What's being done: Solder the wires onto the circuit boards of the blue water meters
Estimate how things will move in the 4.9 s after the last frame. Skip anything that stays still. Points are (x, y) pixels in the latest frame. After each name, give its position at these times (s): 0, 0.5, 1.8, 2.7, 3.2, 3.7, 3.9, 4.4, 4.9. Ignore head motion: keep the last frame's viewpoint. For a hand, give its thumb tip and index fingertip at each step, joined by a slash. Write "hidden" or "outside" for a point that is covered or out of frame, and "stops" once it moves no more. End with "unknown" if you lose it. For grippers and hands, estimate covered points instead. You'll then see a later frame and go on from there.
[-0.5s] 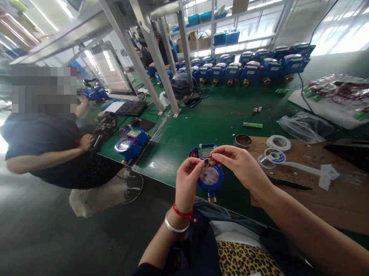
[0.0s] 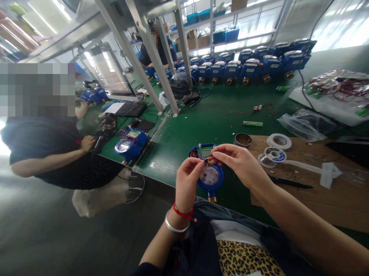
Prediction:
round tin of brown flux: (243, 140) (243, 140) (243, 140) (243, 140) (241, 139) (238, 141) (230, 153) (223, 161) (240, 139)
thin water meter wires: (206, 159) (207, 159) (206, 161) (208, 161) (207, 160) (210, 160) (213, 161) (216, 162) (207, 161)
left hand: (204, 163)/(204, 165) (204, 162)/(204, 164) (206, 164)/(203, 160) (206, 161)/(205, 162) (204, 160)/(203, 162) (206, 160)/(206, 164) (211, 161)/(210, 163) (214, 163)/(215, 164) (202, 161)/(203, 164)
right hand: (212, 153)/(210, 153) (212, 154)/(210, 154) (209, 160)/(208, 161) (219, 148)/(220, 150) (237, 147)/(246, 129) (234, 151)/(237, 121) (229, 162)/(228, 134) (227, 169)/(218, 147) (236, 148)/(244, 128)

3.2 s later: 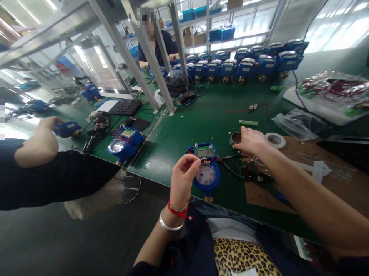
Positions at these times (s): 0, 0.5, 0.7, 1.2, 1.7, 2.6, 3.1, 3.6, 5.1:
round tin of brown flux: (237, 139) (234, 142) (227, 154) (220, 162) (236, 139) (233, 139) stops
black soldering iron: hidden hidden hidden hidden hidden outside outside hidden (350, 142)
thin water meter wires: (204, 161) (206, 161) (210, 161) (212, 163) (203, 161) stops
left hand: (200, 161)/(200, 163) (203, 160)/(203, 164) (207, 161)/(207, 164) (210, 164)/(212, 165) (198, 162)/(200, 165) (199, 163)/(200, 164) (203, 162)/(202, 162) (204, 162)/(201, 162) (200, 163)/(202, 163)
right hand: (233, 146)/(242, 128) (230, 151)/(233, 121) (225, 162)/(224, 135) (223, 169)/(215, 148) (232, 148)/(240, 128) (286, 151)/(283, 141) outside unknown

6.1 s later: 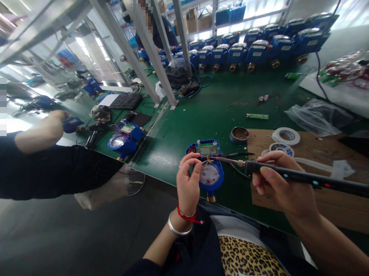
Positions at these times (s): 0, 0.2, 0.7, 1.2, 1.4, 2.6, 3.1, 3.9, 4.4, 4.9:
black soldering iron: (291, 175) (286, 175) (285, 174) (285, 175) (285, 174) (292, 175) (296, 174) (288, 172) (274, 174) (275, 172)
left hand: (199, 164)/(202, 165) (199, 163)/(202, 165) (200, 163)/(203, 165) (200, 163)/(203, 165) (200, 163)/(203, 165) (205, 170)/(206, 171) (209, 175)/(213, 176) (209, 176)/(210, 177) stops
right hand: (258, 167)/(259, 163) (252, 167)/(254, 165) (250, 168)/(252, 165) (249, 169)/(251, 166) (250, 168)/(252, 166) (263, 167)/(264, 163) (271, 167)/(272, 162) (274, 171)/(273, 164) (264, 177)/(264, 173) (265, 175)/(265, 170)

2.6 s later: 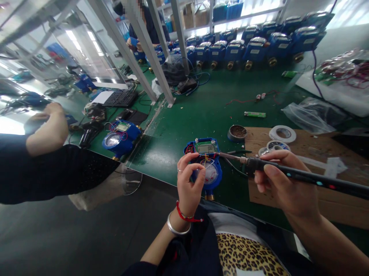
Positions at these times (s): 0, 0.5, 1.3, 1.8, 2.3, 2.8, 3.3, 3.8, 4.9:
black soldering iron: (293, 173) (298, 173) (293, 174) (283, 178) (283, 176) (280, 178) (305, 175) outside hidden
left hand: (203, 169)/(204, 170) (208, 174)/(211, 174) (207, 175)/(208, 176) (206, 174)/(206, 176) (206, 175)/(206, 177) (206, 174)/(207, 177) (199, 172)/(201, 172) (199, 165)/(198, 165) (197, 164)/(195, 161)
right hand: (262, 166)/(263, 161) (269, 165)/(271, 160) (272, 169)/(271, 163) (262, 175)/(262, 171) (263, 173)/(263, 168) (254, 176)/(256, 172) (282, 169)/(280, 164) outside unknown

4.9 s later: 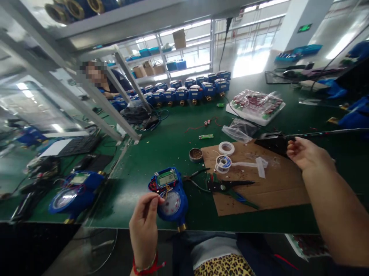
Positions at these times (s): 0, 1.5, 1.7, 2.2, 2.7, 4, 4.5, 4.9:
round tin of brown flux: (195, 155) (165, 194) (163, 194) (186, 161) (191, 160) stops
black soldering iron: hidden hidden hidden hidden hidden (334, 133) (333, 144) (324, 147)
thin water meter wires: (164, 193) (161, 196) (162, 196) (155, 194) (164, 195) hidden (163, 194) (165, 194)
left hand: (157, 199)/(156, 196) (160, 198)/(162, 199) (160, 197)/(162, 198) (146, 197)/(152, 198) (158, 199)/(161, 201) unknown

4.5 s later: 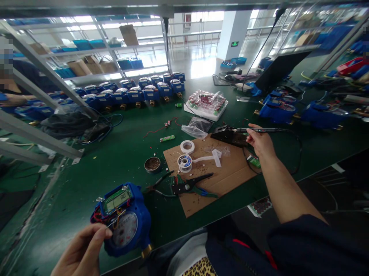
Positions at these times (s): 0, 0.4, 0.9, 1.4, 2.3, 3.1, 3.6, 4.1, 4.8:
black soldering iron: (257, 130) (251, 134) (239, 141) (196, 161) (169, 192) stops
thin water meter wires: (114, 222) (115, 222) (116, 222) (108, 226) (112, 221) (113, 221) (113, 221) (113, 221) (111, 223)

